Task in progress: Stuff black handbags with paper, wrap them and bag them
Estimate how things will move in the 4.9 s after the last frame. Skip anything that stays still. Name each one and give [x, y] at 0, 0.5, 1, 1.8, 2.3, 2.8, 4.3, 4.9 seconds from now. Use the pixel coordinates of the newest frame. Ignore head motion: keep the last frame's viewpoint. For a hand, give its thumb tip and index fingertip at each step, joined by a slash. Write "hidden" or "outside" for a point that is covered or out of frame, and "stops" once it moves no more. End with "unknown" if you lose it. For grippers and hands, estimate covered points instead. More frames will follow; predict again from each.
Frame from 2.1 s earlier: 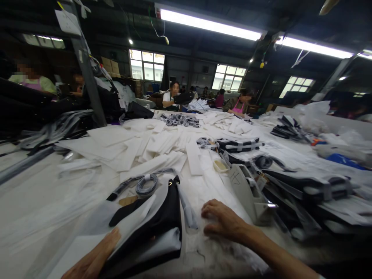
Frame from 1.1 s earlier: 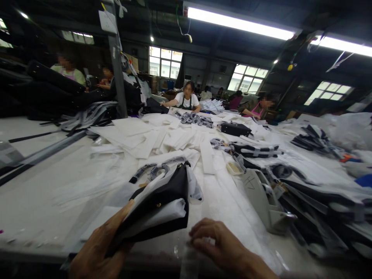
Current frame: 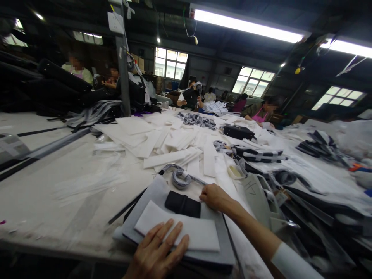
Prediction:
black handbag with white padding: [177, 222] [178, 218] [177, 219] [176, 217] [167, 216] stops
translucent paper strip: hidden hidden [196, 179] [191, 200] [180, 199] [201, 212] [192, 226] [194, 229]
left hand: [171, 254]/[188, 239] [176, 246]/[188, 233] [178, 246]/[188, 233] [172, 245]/[186, 232] [154, 239]/[171, 232] [162, 235]/[176, 227] [180, 248]/[191, 237] [178, 245]/[192, 237]
right hand: [201, 193]/[203, 196] [202, 194]/[202, 192] [199, 182]/[206, 185] [191, 220]/[192, 192] [194, 205]/[188, 203] [201, 215]/[196, 213] [189, 198]/[185, 198] [205, 209]/[200, 207]

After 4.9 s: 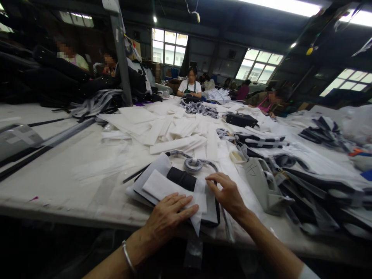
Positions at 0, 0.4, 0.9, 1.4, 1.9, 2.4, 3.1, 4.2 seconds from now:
translucent paper strip: [199, 201] [199, 203] [204, 205] [205, 208] [202, 200] [201, 200] [202, 205] [201, 195]
left hand: [186, 214]/[198, 207] [189, 219]/[199, 208] [189, 206]/[205, 200] [190, 207]/[204, 200] [190, 207]/[199, 201] [192, 208]/[198, 206] [195, 207]/[198, 207] [194, 200]/[198, 201]
right hand: [209, 186]/[205, 185] [206, 263]/[191, 250] [215, 239]/[207, 244] [219, 241]/[213, 247] [215, 236]/[207, 242] [214, 231]/[200, 230] [209, 255]/[205, 265] [200, 194]/[204, 198]

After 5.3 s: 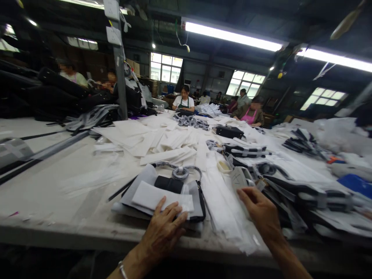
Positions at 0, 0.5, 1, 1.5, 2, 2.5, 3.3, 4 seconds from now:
black handbag with white padding: [164, 198] [162, 196] [162, 197] [162, 197] [162, 199] [162, 199] [163, 197] [169, 206]
translucent paper strip: [187, 201] [185, 201] [187, 202] [186, 203] [184, 206] [182, 202] [184, 194] [193, 207]
piece of clear tape: hidden hidden [268, 210] [204, 216] [181, 206] hidden hidden hidden
left hand: [182, 225]/[188, 215] [180, 225]/[187, 212] [183, 225]/[187, 214] [184, 230]/[187, 214] [186, 231]/[186, 214] [185, 231]/[186, 214] [155, 197]/[154, 190] [157, 188]/[156, 189]
right hand: [236, 191]/[237, 193] [255, 190]/[258, 200] [272, 209]/[274, 215] [204, 212]/[208, 217] [184, 207]/[183, 203] [183, 180]/[182, 176] [184, 218]/[169, 201] [152, 240]/[150, 202]

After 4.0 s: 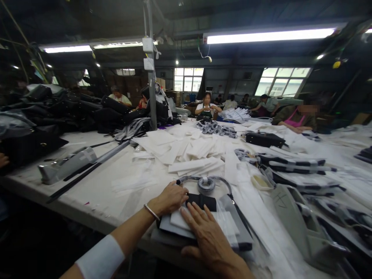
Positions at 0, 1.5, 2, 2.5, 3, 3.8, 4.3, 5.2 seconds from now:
left hand: [187, 196]/[186, 198] [166, 232]/[180, 221] [166, 240]/[179, 227] [169, 233]/[179, 225] [168, 238]/[179, 225] [170, 235]/[180, 221] [168, 231]/[180, 219] [171, 231]/[183, 216]
right hand: [185, 251]/[182, 210] [192, 238]/[184, 211] [195, 235]/[183, 219] [189, 239]/[183, 219] [194, 236]/[183, 219] [181, 242]/[183, 218] [181, 233]/[182, 216] [194, 229]/[185, 215]

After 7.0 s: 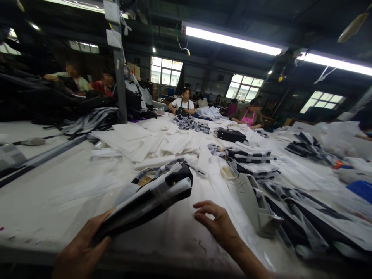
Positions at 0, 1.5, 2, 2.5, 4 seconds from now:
black handbag with white padding: [148, 201] hidden [141, 199] [168, 203] [167, 214]
translucent paper strip: [164, 194] hidden [150, 196] [184, 198] hidden
translucent paper strip: [201, 209] [189, 209] [161, 232] [155, 250] [153, 181]
right hand: [196, 216]/[196, 221] [192, 183]/[190, 177] [160, 200]/[154, 200] [219, 179]/[217, 182] [156, 184]/[159, 193]

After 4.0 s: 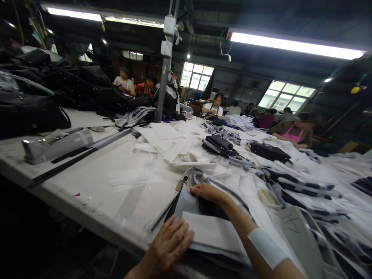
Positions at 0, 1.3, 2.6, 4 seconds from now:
translucent paper strip: [194, 186] hidden [195, 184] [186, 205]
left hand: [181, 249]/[193, 234] [184, 251]/[194, 235] [184, 248]/[195, 234] [184, 241]/[193, 234]

